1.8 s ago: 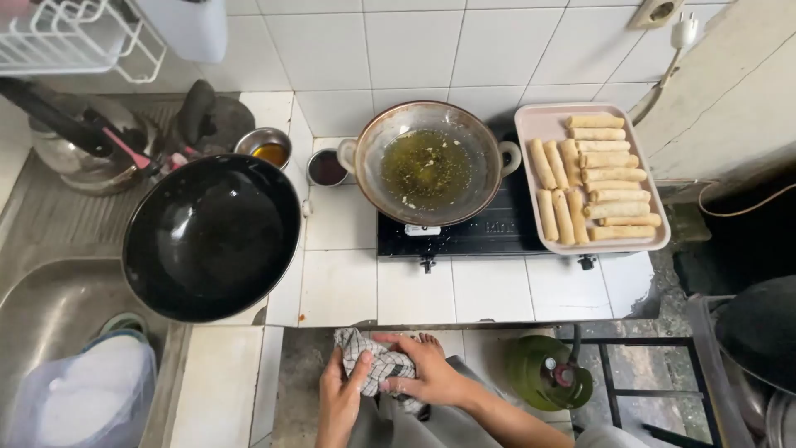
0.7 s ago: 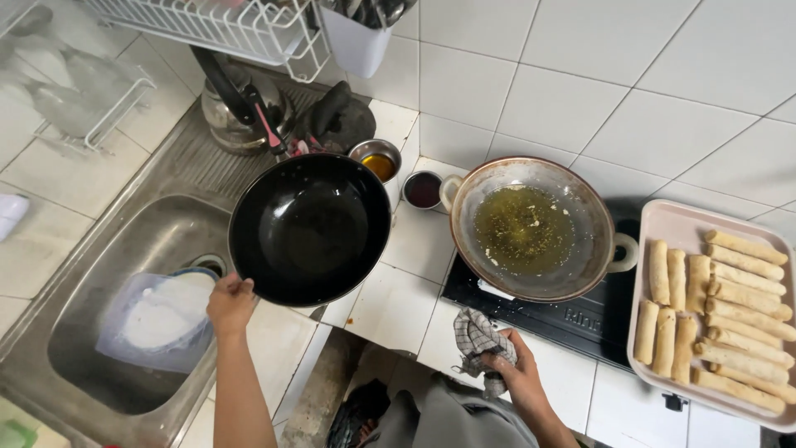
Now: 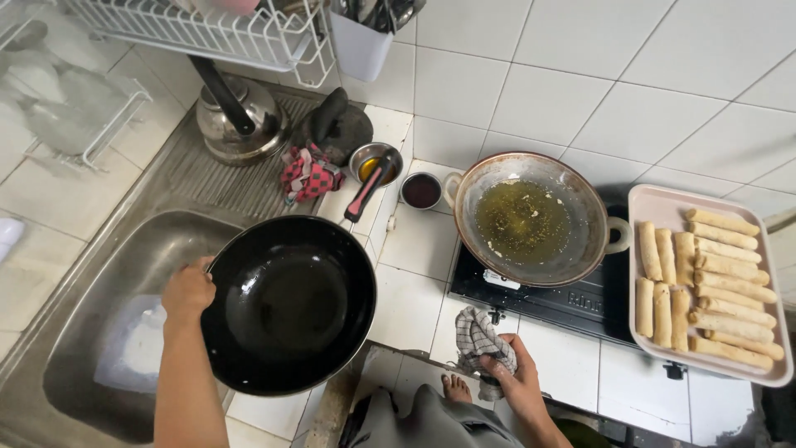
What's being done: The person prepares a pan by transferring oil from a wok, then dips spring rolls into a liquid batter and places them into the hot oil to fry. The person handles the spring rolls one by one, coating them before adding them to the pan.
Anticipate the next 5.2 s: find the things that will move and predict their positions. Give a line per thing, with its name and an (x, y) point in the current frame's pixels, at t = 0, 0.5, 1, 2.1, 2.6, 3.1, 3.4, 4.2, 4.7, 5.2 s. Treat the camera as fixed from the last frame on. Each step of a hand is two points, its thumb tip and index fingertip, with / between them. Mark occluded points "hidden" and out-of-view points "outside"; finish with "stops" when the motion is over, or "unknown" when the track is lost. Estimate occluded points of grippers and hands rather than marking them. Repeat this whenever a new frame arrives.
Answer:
black frying pan with pink and black handle: (287, 305) (283, 282) (272, 275) (277, 255) stops
grey and white checkered cloth: (483, 345) (542, 323) (565, 333) (641, 256) (605, 242) (622, 239) (569, 257) (475, 325) (448, 338) (484, 344)
left hand: (206, 273)/(213, 259) (460, 295)/(463, 304) (380, 299)/(393, 301) (421, 358)/(379, 338) (480, 328)/(464, 307) (503, 309)/(490, 291) (530, 308)/(488, 275) (457, 349)/(442, 320) (428, 362)/(425, 318) (472, 335)/(456, 328)
right hand: (482, 356)/(491, 350) (540, 335)/(549, 323) (574, 341)/(571, 332) (656, 254)/(660, 256) (622, 241)/(635, 229) (650, 236)/(638, 237) (600, 257)/(589, 244) (490, 293)/(480, 290) (494, 348)/(469, 277) (490, 364)/(471, 328)

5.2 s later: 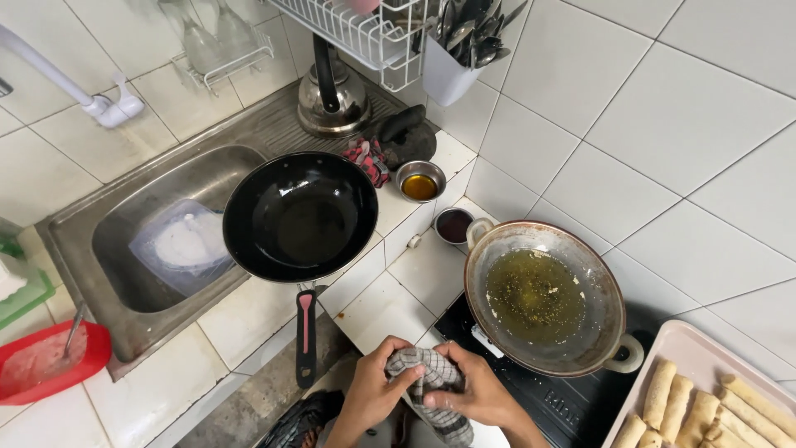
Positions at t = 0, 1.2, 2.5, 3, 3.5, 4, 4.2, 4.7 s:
grey and white checkered cloth: (430, 383) (427, 388) (504, 382) (653, 364) (643, 370) (603, 368) (607, 373) (619, 356)
left hand: (422, 367)/(414, 356) (404, 348)/(402, 337) (438, 350)/(445, 336) (459, 352)/(463, 345) (450, 346)/(451, 342) (449, 353)/(451, 350) (448, 355)/(448, 352) (443, 355)/(445, 353)
right hand: (424, 403)/(427, 364) (429, 360)/(426, 352) (527, 383)/(516, 372) (649, 370)/(666, 366) (661, 379)/(672, 381) (628, 387)/(621, 379) (634, 398)/(615, 382) (631, 364)/(640, 360)

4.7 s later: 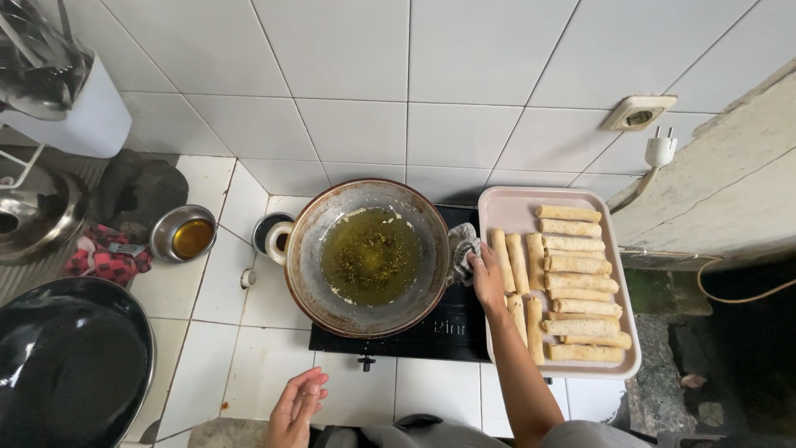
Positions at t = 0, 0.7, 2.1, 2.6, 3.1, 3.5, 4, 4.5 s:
black frying pan with pink and black handle: (52, 373) (52, 373) hidden hidden (313, 294) (352, 276) (354, 269) (354, 265)
worn metal wok with two loop handles: (368, 258) (375, 257) (381, 260) (405, 242) (426, 227) (440, 236) (438, 239) (434, 242)
grey and white checkered cloth: (463, 251) (471, 264) (477, 288) (506, 277) (547, 271) (563, 276) stops
left hand: (313, 384)/(321, 373) (221, 439)/(200, 424) unknown
right hand: (471, 255)/(480, 241) (462, 267)/(459, 260) (452, 279)/(470, 278) (486, 271)/(498, 273) (537, 271)/(529, 262) (554, 281)/(544, 269) (548, 270)/(555, 267) (543, 268)/(569, 269)

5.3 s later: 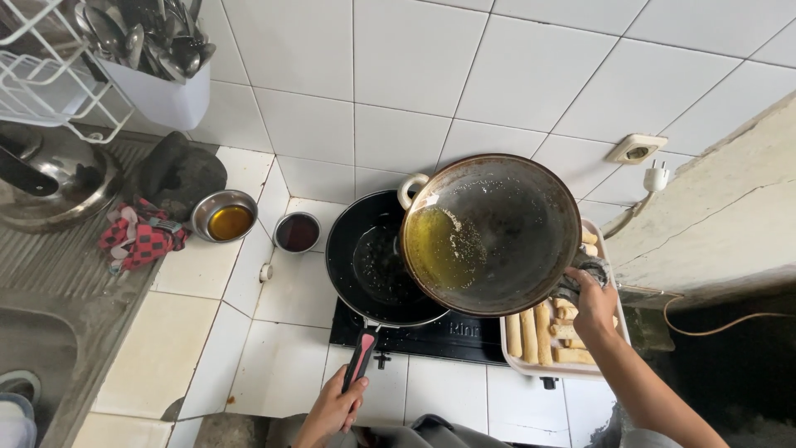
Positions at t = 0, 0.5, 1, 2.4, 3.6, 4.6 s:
worn metal wok with two loop handles: (491, 235) (497, 240) (495, 253) (209, 301) (92, 335) (95, 333)
grey and white checkered cloth: (585, 277) (589, 284) (582, 307) (323, 347) (207, 375) (274, 423)
left hand: (367, 377)/(361, 387) (355, 366)/(355, 371) (317, 354)/(304, 334) outside outside outside
right hand: (568, 271)/(577, 270) (574, 279)/(585, 281) (572, 300)/(569, 294) (313, 341)/(316, 338) (198, 362)/(209, 362) (264, 418)/(283, 418)

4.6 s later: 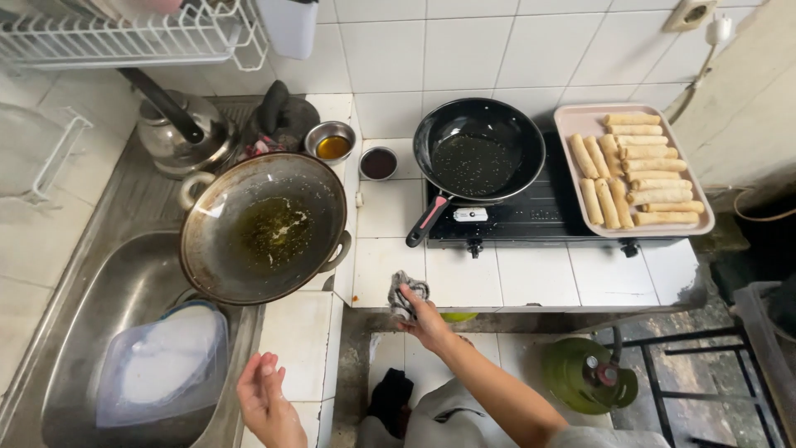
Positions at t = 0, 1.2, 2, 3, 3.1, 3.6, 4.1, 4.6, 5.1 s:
worn metal wok with two loop handles: (264, 228) (264, 228) (264, 228) (264, 228) (264, 228) (266, 223) (257, 216) (275, 204) (291, 203)
grey and white checkered cloth: (405, 295) (564, 288) (576, 288) (412, 245) (377, 251) (347, 259) (342, 227) (364, 176) (378, 162)
left hand: (266, 367)/(258, 359) (392, 245)/(401, 250) (383, 238)/(385, 245) (398, 355)/(398, 350) (390, 368)/(389, 368) (332, 407)/(332, 404) (320, 412)/(322, 409) (334, 415)/(331, 415) (346, 391)/(345, 392)
right hand: (401, 286)/(409, 296) (560, 279)/(556, 294) (564, 292)/(583, 277) (422, 239)/(411, 236) (382, 239)/(377, 246) (333, 246)/(351, 248) (334, 220)/(338, 223) (356, 173)/(366, 173) (369, 158)/(387, 161)

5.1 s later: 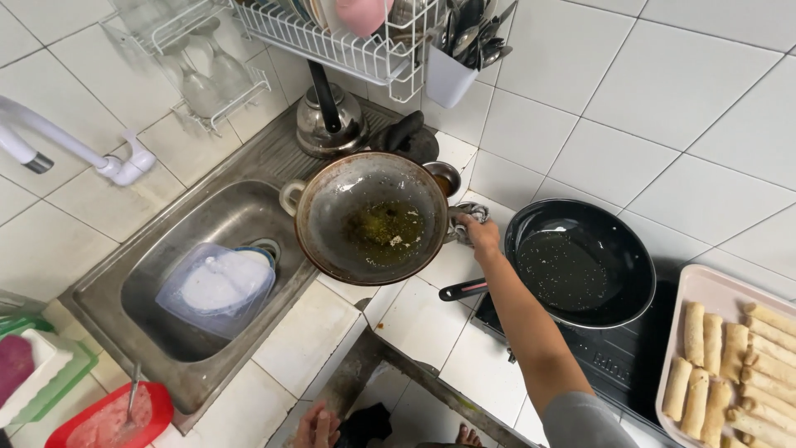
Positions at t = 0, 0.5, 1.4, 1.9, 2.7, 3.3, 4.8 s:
grey and white checkered cloth: (466, 221) (462, 225) (447, 322) (540, 428) hidden hidden (599, 442)
left hand: (323, 405)/(323, 404) (330, 397)/(330, 392) (338, 384)/(341, 381) (384, 374)/(385, 366) (454, 381)/(450, 374) (486, 392)/(478, 390) (435, 430)/(437, 410)
right hand: (460, 215)/(476, 224) (454, 218)/(463, 222) (439, 328)/(439, 302) (528, 435)/(559, 399) outside/(533, 441) outside (524, 354)/(531, 374)

